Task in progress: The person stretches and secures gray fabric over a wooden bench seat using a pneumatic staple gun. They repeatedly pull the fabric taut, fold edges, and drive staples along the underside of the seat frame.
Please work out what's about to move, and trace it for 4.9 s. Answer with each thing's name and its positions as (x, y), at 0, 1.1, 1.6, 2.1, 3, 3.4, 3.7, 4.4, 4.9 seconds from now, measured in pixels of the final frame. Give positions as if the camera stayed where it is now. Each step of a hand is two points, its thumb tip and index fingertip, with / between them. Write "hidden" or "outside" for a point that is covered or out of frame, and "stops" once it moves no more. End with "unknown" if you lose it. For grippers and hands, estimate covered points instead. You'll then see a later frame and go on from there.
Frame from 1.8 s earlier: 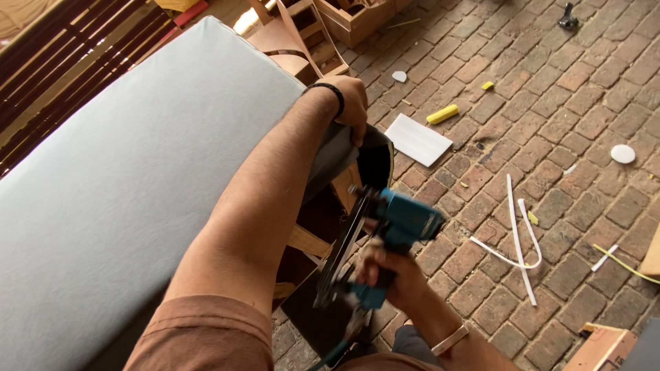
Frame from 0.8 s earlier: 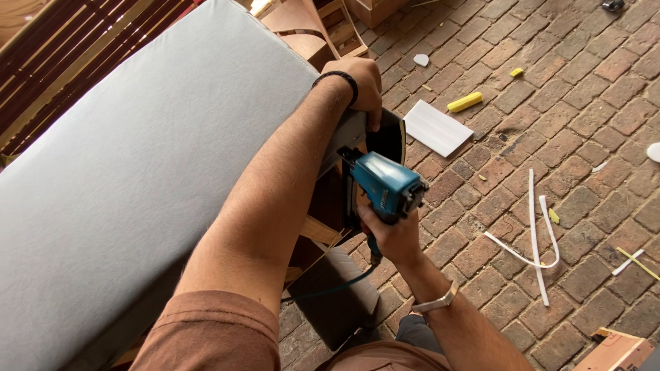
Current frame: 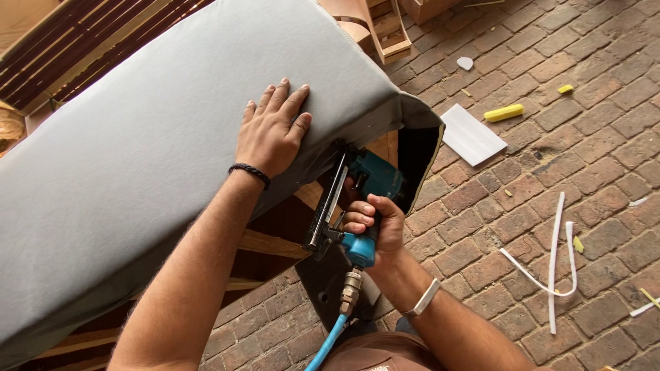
blue pneumatic staple gun: (359, 196) (355, 199) (373, 200) (375, 180) (463, 236) (492, 209) (512, 199) (402, 210) (422, 230)
gray upholstery fabric cover: (191, 155) (191, 155) (191, 155) (191, 155) (191, 155) (191, 155) (216, 140) (209, 148) (214, 151)
blue air hose: (327, 345) outside outside (335, 241) (327, 333) (500, 322) (424, 315) (376, 331) (391, 335)
left hand: (308, 116)/(303, 88) (294, 104)/(306, 95) (288, 102)/(302, 96) (297, 105)/(310, 101) (308, 145)/(312, 137) (421, 179)/(387, 187) (408, 184)/(399, 196) (399, 186)/(383, 208) (382, 186)/(363, 208)
right hand: (371, 193)/(375, 207) (344, 205)/(343, 208) (359, 216)/(364, 210) (393, 186)/(378, 159) (443, 246)/(451, 254) (478, 219)/(488, 229) (498, 207)/(504, 212) (386, 217)/(387, 225) (413, 238)/(418, 241)

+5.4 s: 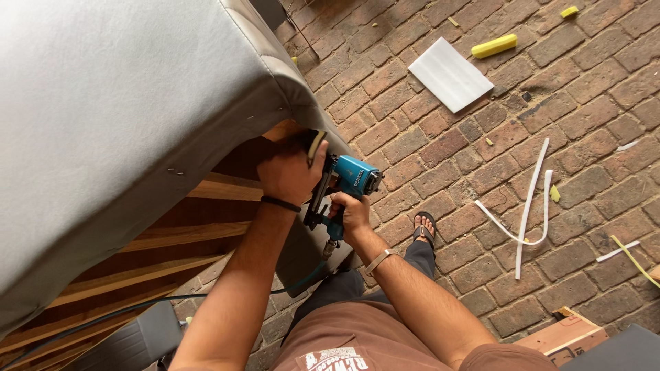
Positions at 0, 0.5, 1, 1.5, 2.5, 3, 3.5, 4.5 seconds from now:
blue pneumatic staple gun: (342, 190) (342, 195) (349, 202) (274, 257) outside outside outside outside
gray upholstery fabric cover: (124, 118) (122, 115) (110, 140) stops
blue air hose: (284, 290) (274, 288) (277, 326) outside outside outside outside outside
left hand: (321, 151)/(304, 164) (305, 149)/(282, 164) (296, 176)/(287, 178) (262, 299)/(225, 262) outside outside outside outside
right hand: (334, 198)/(334, 201) (333, 201)/(334, 200) (347, 209)/(337, 201) (279, 275)/(261, 266) outside outside outside outside

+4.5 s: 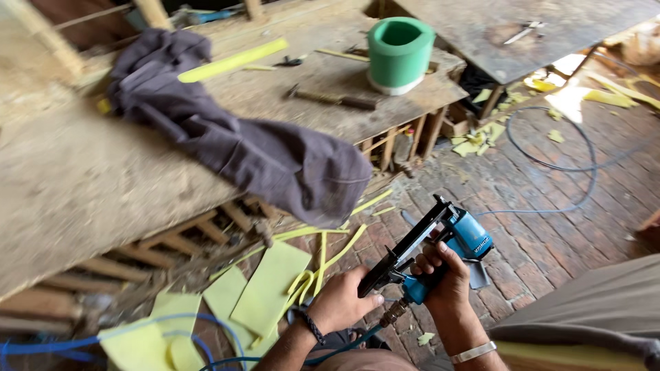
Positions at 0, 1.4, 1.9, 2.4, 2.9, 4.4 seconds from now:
blue pneumatic staple gun: (433, 247) (452, 66) (440, 58) (434, 50) (435, 46) (362, 63)
blue air hose: (335, 350) (393, 108) (401, 102) (401, 97) (396, 99) (362, 149)
left hand: (381, 297)/(375, 281) (386, 78)/(384, 82) (422, 14)/(418, 21) (425, 32)/(420, 27) (412, 40)/(412, 39) (362, 101)/(349, 98)
right hand: (442, 244)/(436, 244) (458, 62)/(451, 65) (444, 53)/(436, 56) (436, 46)/(428, 49) (442, 42)/(435, 44) (364, 60)/(361, 65)

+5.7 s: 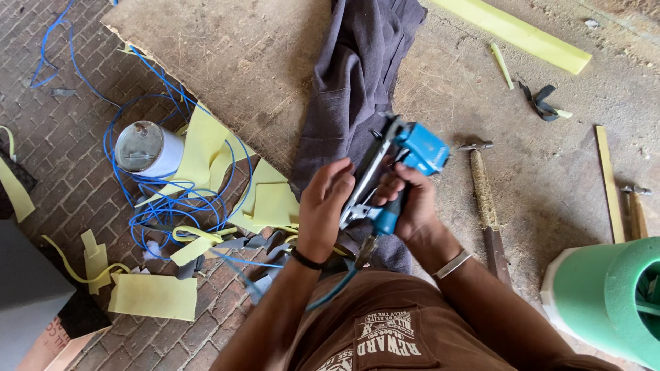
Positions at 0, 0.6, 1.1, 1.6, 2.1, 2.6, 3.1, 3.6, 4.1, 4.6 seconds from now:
blue pneumatic staple gun: (394, 170) (410, 168) (416, 147) (388, 142) (394, 98) (417, 94) (456, 85) (398, 96) (430, 113) (536, 301)
blue air hose: (325, 297) (323, 284) (320, 258) (311, 242) (218, 195) (308, 191) (248, 166) (320, 201) (326, 208) (363, 276)
left hand: (348, 177)/(346, 160) (358, 213)/(359, 190) (346, 208)/(352, 182) (300, 179)/(311, 163) (325, 173)/(337, 122) (309, 126)/(314, 96) (357, 155)/(366, 118) (348, 94)/(349, 73) (381, 95)/(389, 135) (467, 254)/(471, 267)
right hand: (398, 164)/(390, 162) (414, 163)/(405, 161) (425, 141)/(415, 138) (402, 136)/(399, 140) (414, 97)/(411, 107) (418, 98)/(414, 98) (469, 91)/(464, 106) (406, 103)/(398, 99) (434, 127)/(422, 96) (539, 321)/(544, 284)

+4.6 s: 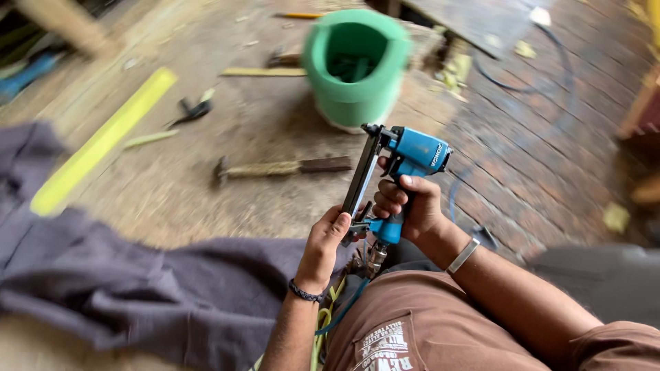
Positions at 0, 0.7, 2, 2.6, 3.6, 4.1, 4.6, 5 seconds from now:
blue pneumatic staple gun: (394, 175) outside outside outside outside outside outside outside
gray upholstery fabric cover: (588, 283) (588, 283) (588, 283) (588, 283) (588, 283) (588, 283) outside outside
blue air hose: (342, 311) (437, 364) outside outside outside outside outside outside
left hand: (346, 213)/(363, 209) outside outside unknown
right hand: (407, 179)/(384, 164) outside outside outside outside outside outside outside

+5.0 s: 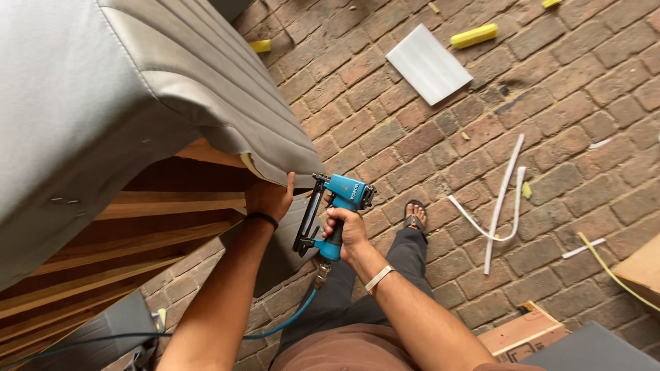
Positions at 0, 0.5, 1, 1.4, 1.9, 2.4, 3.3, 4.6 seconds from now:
blue pneumatic staple gun: (332, 209) (327, 207) (329, 205) (318, 201) (322, 203) (318, 195) (307, 180) (308, 172)
gray upholstery fabric cover: (108, 98) (99, 116) (90, 129) (83, 121) (38, 162) (37, 161) outside outside
blue air hose: (278, 327) (270, 305) (260, 323) (267, 304) (270, 313) (272, 299) (262, 277) (233, 241)
left hand: (294, 176)/(282, 183) (306, 179)/(293, 194) (287, 170)/(271, 181) (277, 174)/(269, 178) (274, 152)/(256, 180) (252, 157)/(236, 161) (235, 137)/(208, 161) (218, 121)/(183, 84)
right hand: (330, 212)/(324, 202) (322, 210)/(318, 206) (322, 209)/(322, 212) (312, 207)/(308, 199) (312, 208)/(309, 202) (302, 205)/(300, 197) (302, 198)/(304, 190) (287, 186)/(293, 172)

